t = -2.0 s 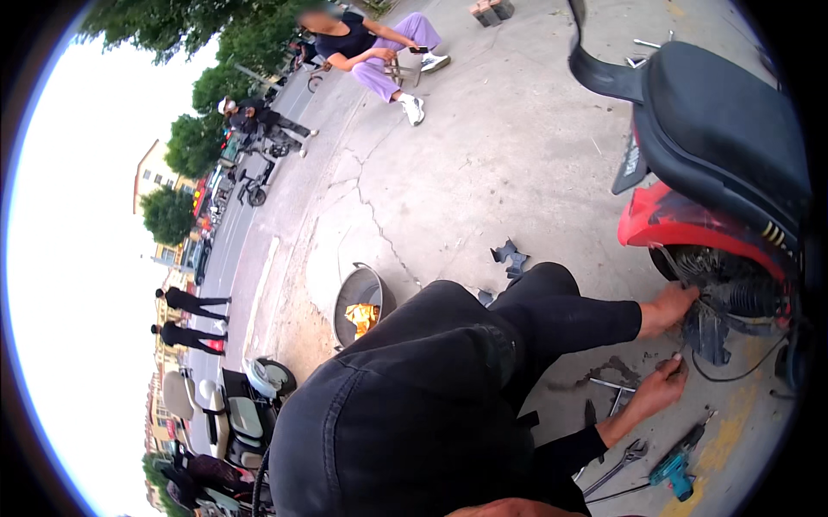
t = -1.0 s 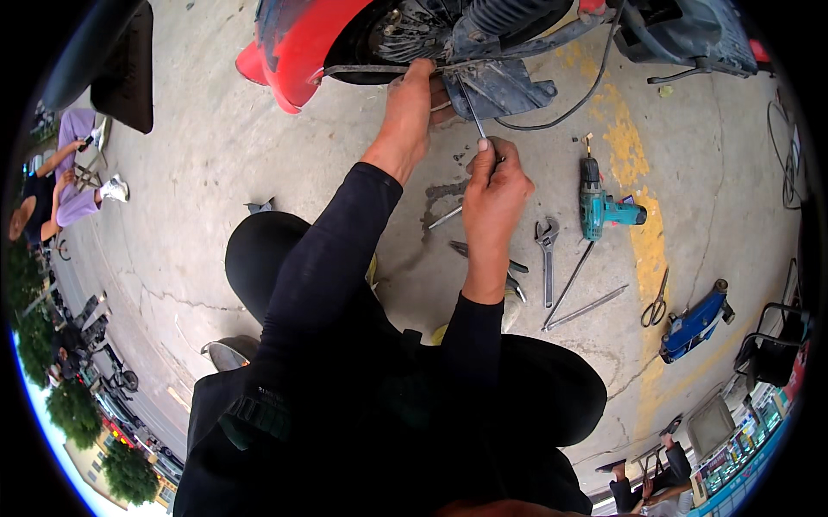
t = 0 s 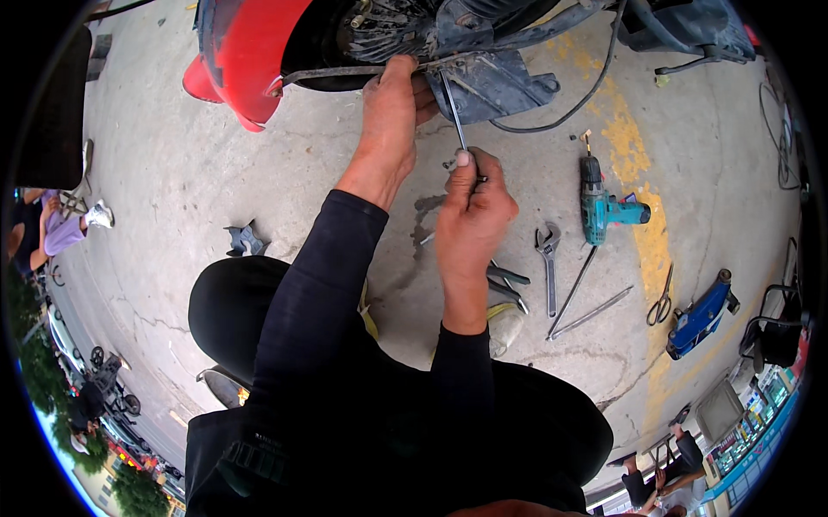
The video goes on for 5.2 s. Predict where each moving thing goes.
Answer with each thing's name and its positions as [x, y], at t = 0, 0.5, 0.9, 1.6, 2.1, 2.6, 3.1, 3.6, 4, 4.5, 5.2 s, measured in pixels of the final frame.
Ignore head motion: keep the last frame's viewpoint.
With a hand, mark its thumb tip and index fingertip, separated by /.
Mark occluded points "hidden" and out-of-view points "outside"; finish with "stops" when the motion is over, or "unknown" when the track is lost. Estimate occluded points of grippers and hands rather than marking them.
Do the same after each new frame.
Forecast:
long L-shaped hex key: [459, 129] [452, 129] [459, 128] [476, 124] [453, 125] [465, 119] [458, 119] [464, 114] [454, 110] [457, 117] [472, 114]
left hand: [407, 58]/[428, 63] [401, 61]/[422, 67] [411, 59]/[432, 64] [404, 55]/[436, 61] [405, 60]/[430, 62] [414, 45]/[442, 64] [390, 62]/[407, 76] [394, 71]/[378, 86] [394, 73]/[384, 66] [410, 76]/[384, 74] [432, 90]/[389, 81]
right hand: [464, 156]/[465, 154] [470, 152]/[448, 159] [471, 149]/[454, 156] [486, 142]/[491, 149] [455, 148]/[454, 147] [466, 131]/[466, 123] [461, 134]/[458, 132] [468, 130]/[464, 127] [459, 118]/[456, 114] [454, 129]/[465, 135] [476, 127]/[490, 138]

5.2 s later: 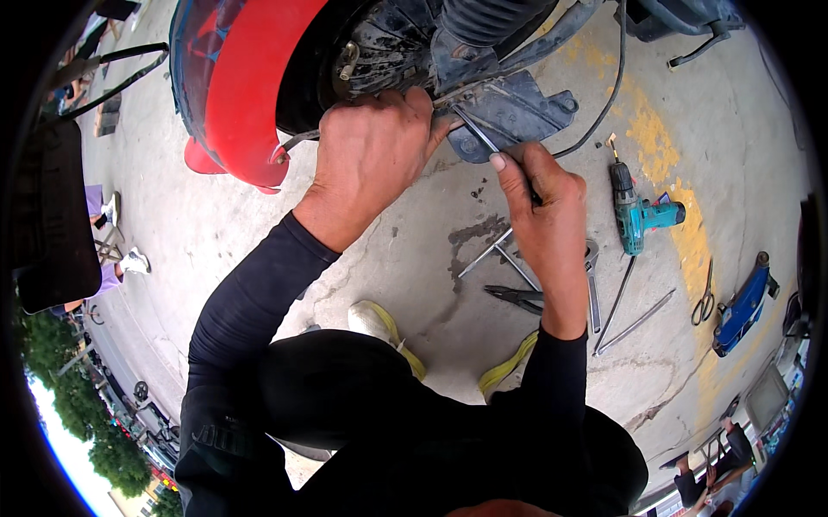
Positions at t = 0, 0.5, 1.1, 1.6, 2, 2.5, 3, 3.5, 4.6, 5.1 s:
long L-shaped hex key: [490, 145] [474, 152] [493, 143] [482, 147] [469, 152] [470, 154] [471, 159] [477, 158] stops
left hand: [445, 124]/[398, 122] [439, 133]/[405, 119] [445, 134]/[404, 119] [449, 134]/[407, 118] [433, 134]/[401, 120] [434, 133]/[402, 122] [431, 118]/[402, 109] [432, 119]/[405, 110] [479, 144]/[468, 167] [450, 116]/[442, 121]
right hand: [497, 160]/[513, 169] [476, 169]/[489, 177] [502, 157]/[513, 168] [496, 161]/[514, 181] [471, 170]/[482, 177] [490, 158]/[468, 176] [474, 196]/[488, 180] [490, 173]/[478, 191] [484, 199]/[474, 210] [487, 193]/[481, 191]

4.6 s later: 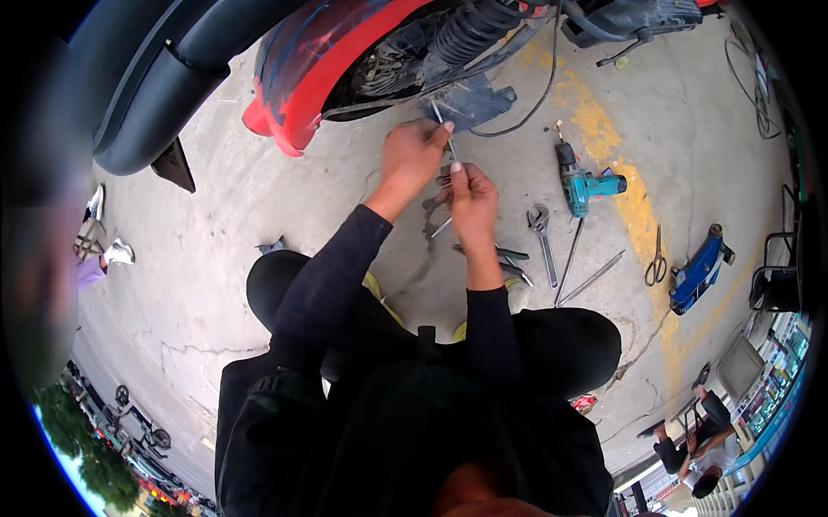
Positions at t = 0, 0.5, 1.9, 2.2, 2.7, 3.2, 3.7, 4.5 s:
long L-shaped hex key: [448, 137] [446, 137] [514, 191] [591, 214] [508, 157] [463, 181] [457, 171] [455, 140]
left hand: [447, 127]/[438, 144] [426, 107]/[420, 111] [531, 207]/[522, 171] [566, 202]/[560, 200] [412, 102]/[401, 111] [395, 85]/[407, 90] stops
right hand: [451, 166]/[443, 176] [453, 162]/[448, 163] [523, 203]/[496, 189] [596, 234]/[569, 214] [514, 178]/[489, 166] [472, 200]/[456, 200] [463, 190]/[450, 191] [461, 152]/[450, 156]

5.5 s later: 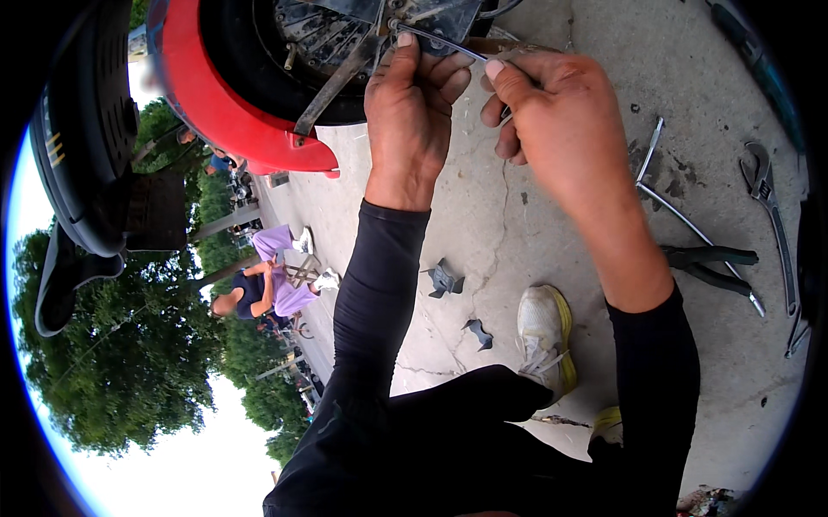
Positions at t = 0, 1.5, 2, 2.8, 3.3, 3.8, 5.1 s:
long L-shaped hex key: [468, 53] [480, 39] [476, 49] [480, 46] [488, 56] [478, 58] [494, 52]
left hand: [397, 38]/[424, 46] [408, 44]/[402, 54] [408, 47]/[398, 57] [229, 56]/[179, 58] [236, 55]/[201, 56] [230, 54]/[206, 60] [362, 111]/[320, 75]
right hand: [498, 69]/[490, 90] [516, 66]/[508, 42] [499, 79]/[516, 79] [500, 56]/[506, 84] [506, 68]/[513, 103] [503, 68]/[509, 104] [511, 55]/[516, 87]

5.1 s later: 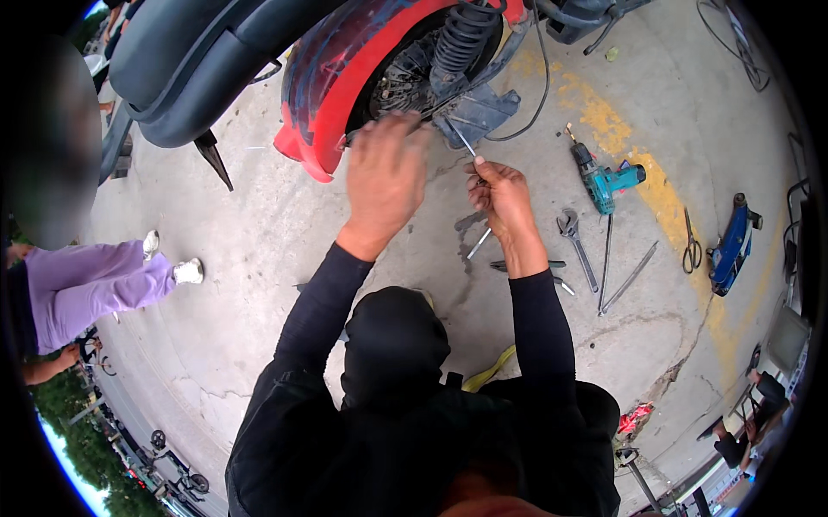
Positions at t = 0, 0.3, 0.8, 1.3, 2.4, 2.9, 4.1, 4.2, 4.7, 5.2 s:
long L-shaped hex key: [468, 147] [469, 148] [485, 144] [487, 141] [480, 143] [457, 139] [456, 132] [456, 133] [452, 128] [463, 145]
left hand: [419, 154]/[422, 124] [416, 128]/[414, 128] [420, 128]/[416, 131] [417, 132]/[415, 130] [414, 132]/[411, 131] [420, 127]/[412, 133] [420, 127]/[408, 132] [414, 133]/[410, 133] [423, 128]/[418, 123] [422, 130]/[447, 112]
right hand: [479, 155]/[468, 168] [478, 161]/[472, 173] [494, 158]/[499, 163] [495, 155]/[506, 161] [485, 157]/[496, 169] [465, 141]/[451, 156] [459, 139]/[473, 157] [458, 140]/[471, 160] [456, 133]/[449, 155] [456, 138]/[458, 154]

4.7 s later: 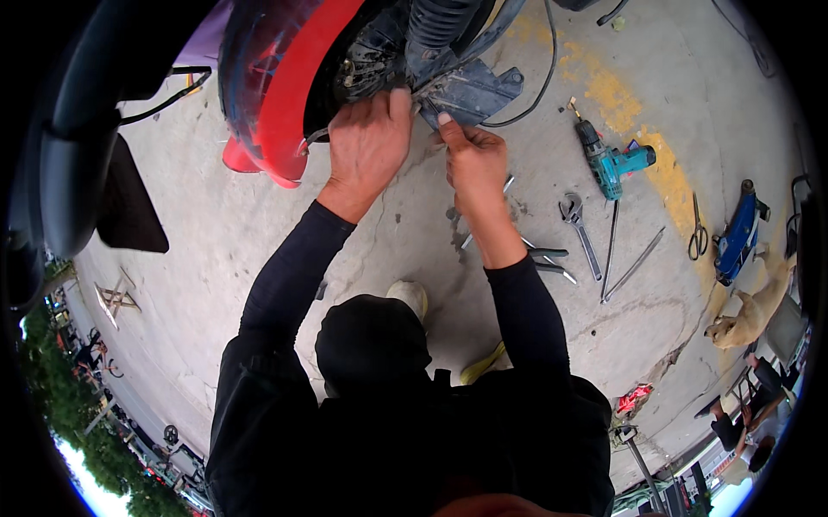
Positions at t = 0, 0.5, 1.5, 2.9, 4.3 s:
long L-shaped hex key: [437, 110] [451, 129] [464, 142] [465, 146] [457, 141]
left hand: [403, 110]/[396, 105] [402, 113]/[431, 90] [402, 111]/[433, 89] [396, 105]/[434, 83] [406, 214]/[419, 187]
right hand: [442, 116]/[435, 142] [443, 122]/[446, 138] [467, 176]/[489, 155] [475, 147]/[454, 170] [536, 272]/[537, 255]

